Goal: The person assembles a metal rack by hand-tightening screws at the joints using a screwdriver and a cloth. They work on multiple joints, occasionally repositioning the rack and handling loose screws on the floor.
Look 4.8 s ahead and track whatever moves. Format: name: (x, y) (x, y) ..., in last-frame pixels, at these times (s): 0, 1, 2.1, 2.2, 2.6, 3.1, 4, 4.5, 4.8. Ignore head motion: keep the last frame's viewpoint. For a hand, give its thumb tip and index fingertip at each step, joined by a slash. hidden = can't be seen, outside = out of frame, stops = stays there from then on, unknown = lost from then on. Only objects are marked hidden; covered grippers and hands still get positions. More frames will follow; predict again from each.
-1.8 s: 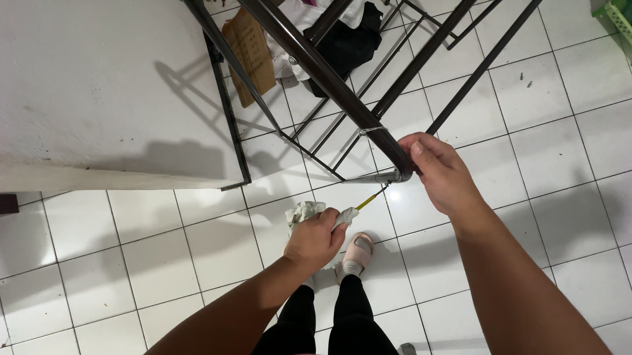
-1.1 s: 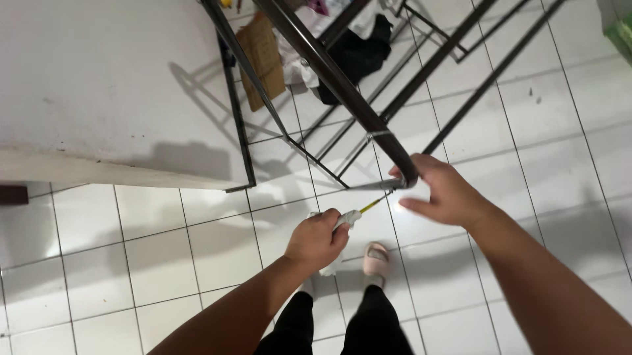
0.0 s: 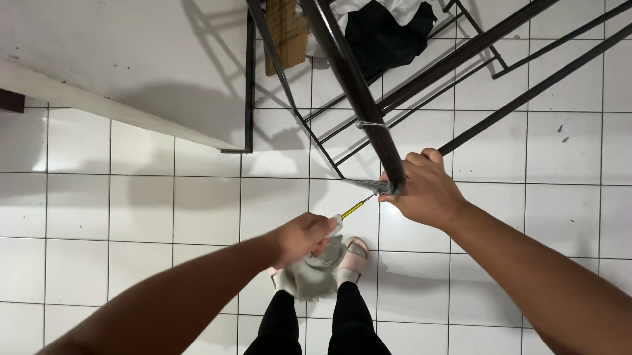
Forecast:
yellow-shafted screwdriver: (342, 217) (336, 212) (340, 212) (339, 221) (329, 216) (332, 209) (335, 212) (330, 216) (326, 206)
pale grey cloth: (316, 272) (298, 268) (307, 268) (311, 289) (326, 267) (270, 208) (291, 264) (302, 262) (312, 247)
small metal screw: (377, 193) (372, 190) (373, 188) (369, 191) (365, 193) (370, 191) (368, 190) stops
left hand: (334, 222)/(322, 244) (332, 218)/(317, 234) (335, 216)/(320, 239) (339, 214)/(326, 241) (333, 228)/(324, 225) (332, 214)/(318, 225) (336, 217)/(323, 230) (333, 229)/(324, 227) (328, 215)/(313, 216)
right hand: (378, 205)/(386, 188) (373, 201)/(383, 182) (372, 199)/(381, 183) (373, 200)/(381, 183) (366, 201)/(376, 184) (369, 201)/(377, 185) (366, 200)/(376, 183) stops

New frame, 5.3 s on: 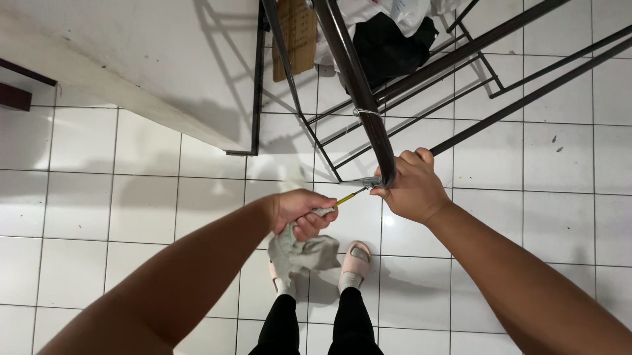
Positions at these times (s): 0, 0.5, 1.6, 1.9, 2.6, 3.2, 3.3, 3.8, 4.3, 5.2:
yellow-shafted screwdriver: (336, 204) (328, 199) (298, 197) (284, 133) (326, 83) stops
pale grey cloth: (302, 251) (308, 245) (284, 242) (276, 202) (319, 178) (304, 178) (308, 178) stops
left hand: (336, 201)/(326, 218) (328, 205)/(320, 204) (304, 203)/(302, 213) (301, 144)/(306, 135) (350, 101)/(356, 82) stops
right hand: (369, 194)/(378, 178) (364, 193)/(376, 178) (374, 189)/(378, 167) (387, 191)/(399, 179) (365, 191)/(360, 193) (368, 198)/(360, 193) (368, 193)/(360, 192) stops

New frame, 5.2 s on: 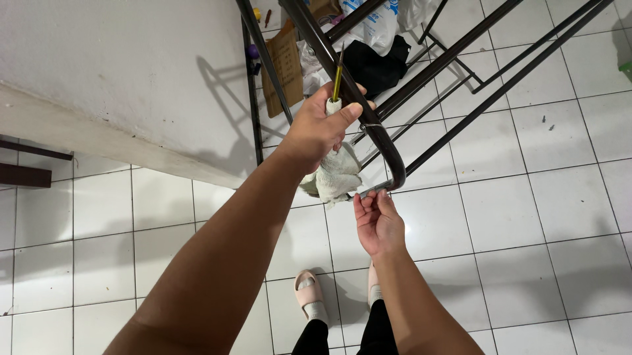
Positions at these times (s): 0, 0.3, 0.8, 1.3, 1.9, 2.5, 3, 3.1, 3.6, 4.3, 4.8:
yellow-shafted screwdriver: (335, 97) (335, 96) (334, 96) (335, 98) (335, 98) (334, 98) (334, 99) (334, 99) (331, 99) (329, 101) (305, 124)
small metal screw: (379, 191) (380, 188) (377, 189) (378, 189) (377, 186) (380, 188) (379, 191) (379, 191) (379, 190) (359, 198) (385, 198)
left hand: (358, 105)/(357, 90) (357, 104)/(356, 89) (356, 105)/(355, 90) (358, 106)/(356, 91) (358, 107)/(356, 91) (357, 107)/(355, 91) (357, 109)/(355, 93) (357, 110)/(356, 93) (355, 108)/(355, 92) (354, 108)/(352, 92) (328, 128)/(325, 117)
right hand: (384, 190)/(379, 191) (385, 189)/(378, 188) (381, 189)/(377, 190) (382, 190)/(376, 189) (381, 187)/(376, 187) (385, 191)/(377, 190) (382, 191)/(379, 194) (382, 191)/(379, 194) (385, 192)/(375, 189) (368, 192)/(368, 196) (394, 198)/(387, 197)

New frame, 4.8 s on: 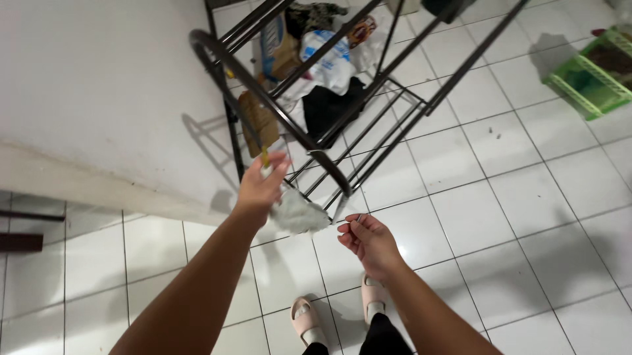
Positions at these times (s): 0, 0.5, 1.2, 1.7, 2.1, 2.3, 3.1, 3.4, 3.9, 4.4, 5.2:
yellow-shafted screwdriver: (266, 166) (352, 201) (476, 136) (481, 142) (472, 162) (461, 165) (463, 174) (483, 149) (514, 139) (511, 154) (522, 202)
pale grey cloth: (296, 212) (360, 258) (506, 157) (511, 153) (506, 164) (488, 165) (487, 168) (513, 155) (537, 139) (545, 153) (560, 185)
small metal screw: (345, 222) (452, 178) (558, 120) (529, 121) (508, 145) (489, 159) (480, 162) (480, 158) (479, 150) stops
left hand: (285, 167)/(283, 158) (370, 205)/(368, 207) (494, 140)/(490, 145) (492, 137)/(489, 141) (482, 159)/(480, 162) (469, 163)/(467, 164) (470, 171)/(470, 173) (492, 146)/(491, 149) (519, 130)/(517, 133) (515, 145)/(514, 148) (522, 187)/(516, 188)
right hand: (354, 222)/(349, 221) (458, 179)/(449, 182) (577, 118)/(567, 122) (547, 108)/(543, 111) (514, 141)/(512, 143) (492, 156)/(493, 155) (487, 154)/(486, 150) (512, 122)/(507, 116) (543, 65)/(536, 60) (532, 65)/(522, 63) (504, 116)/(491, 116)

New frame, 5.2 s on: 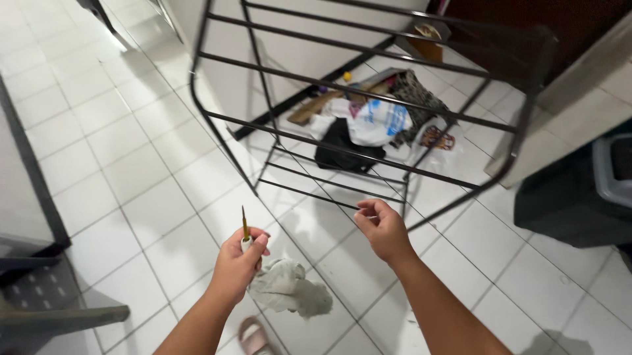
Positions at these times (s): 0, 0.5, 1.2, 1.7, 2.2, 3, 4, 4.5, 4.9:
yellow-shafted screwdriver: (246, 237) (117, 112) (164, 59) (192, 67) (183, 59) (206, 99) (322, 192) (352, 206) (388, 226)
pale grey cloth: (286, 287) (132, 176) (157, 87) (160, 83) (168, 77) (178, 121) (304, 226) (356, 223) (384, 249)
dark metal rod: (336, 148) (336, 148) (336, 148) (345, 139) (335, 120) (282, 162) (389, 276) (459, 311) (456, 300)
left hand: (263, 235)/(266, 236) (126, 117)/(138, 123) (171, 68)/(176, 67) (192, 71)/(197, 74) (186, 66)/(194, 61) (208, 110)/(212, 115) (328, 207)/(325, 210) (360, 217)/(354, 219) (396, 235)/(391, 235)
right hand: (357, 213)/(357, 205) (172, 143)/(178, 138) (253, 124)/(251, 129) (256, 108)/(254, 112) (245, 94)/(240, 95) (253, 143)/(246, 148) (348, 305)/(343, 311) (409, 341)/(409, 350) (410, 332)/(412, 338)

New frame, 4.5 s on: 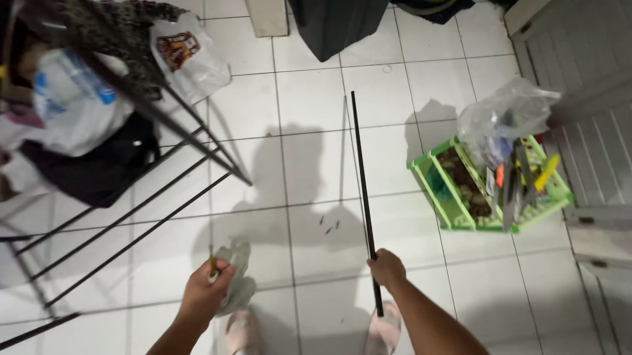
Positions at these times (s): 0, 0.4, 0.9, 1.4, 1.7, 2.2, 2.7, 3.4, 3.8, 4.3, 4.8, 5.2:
yellow-shafted screwdriver: (213, 270) (262, 219) (269, 211) (274, 219) (239, 222) outside outside hidden hidden outside outside outside
pale grey cloth: (237, 276) (283, 237) (290, 235) (294, 238) (266, 251) outside outside hidden hidden outside outside outside
dark metal rod: (365, 197) (354, 182) (352, 176) stops
left hand: (234, 268)/(231, 274) (275, 216)/(273, 220) (282, 211)/(279, 215) (288, 216)/(286, 221) (259, 216)/(258, 222) (76, 351)/(83, 351) outside unknown
right hand: (368, 262)/(375, 265) (360, 240)/(365, 240) (362, 242)/(367, 242) (358, 227)/(363, 219) (345, 200)/(350, 185) (309, 239)/(311, 201) outside unknown

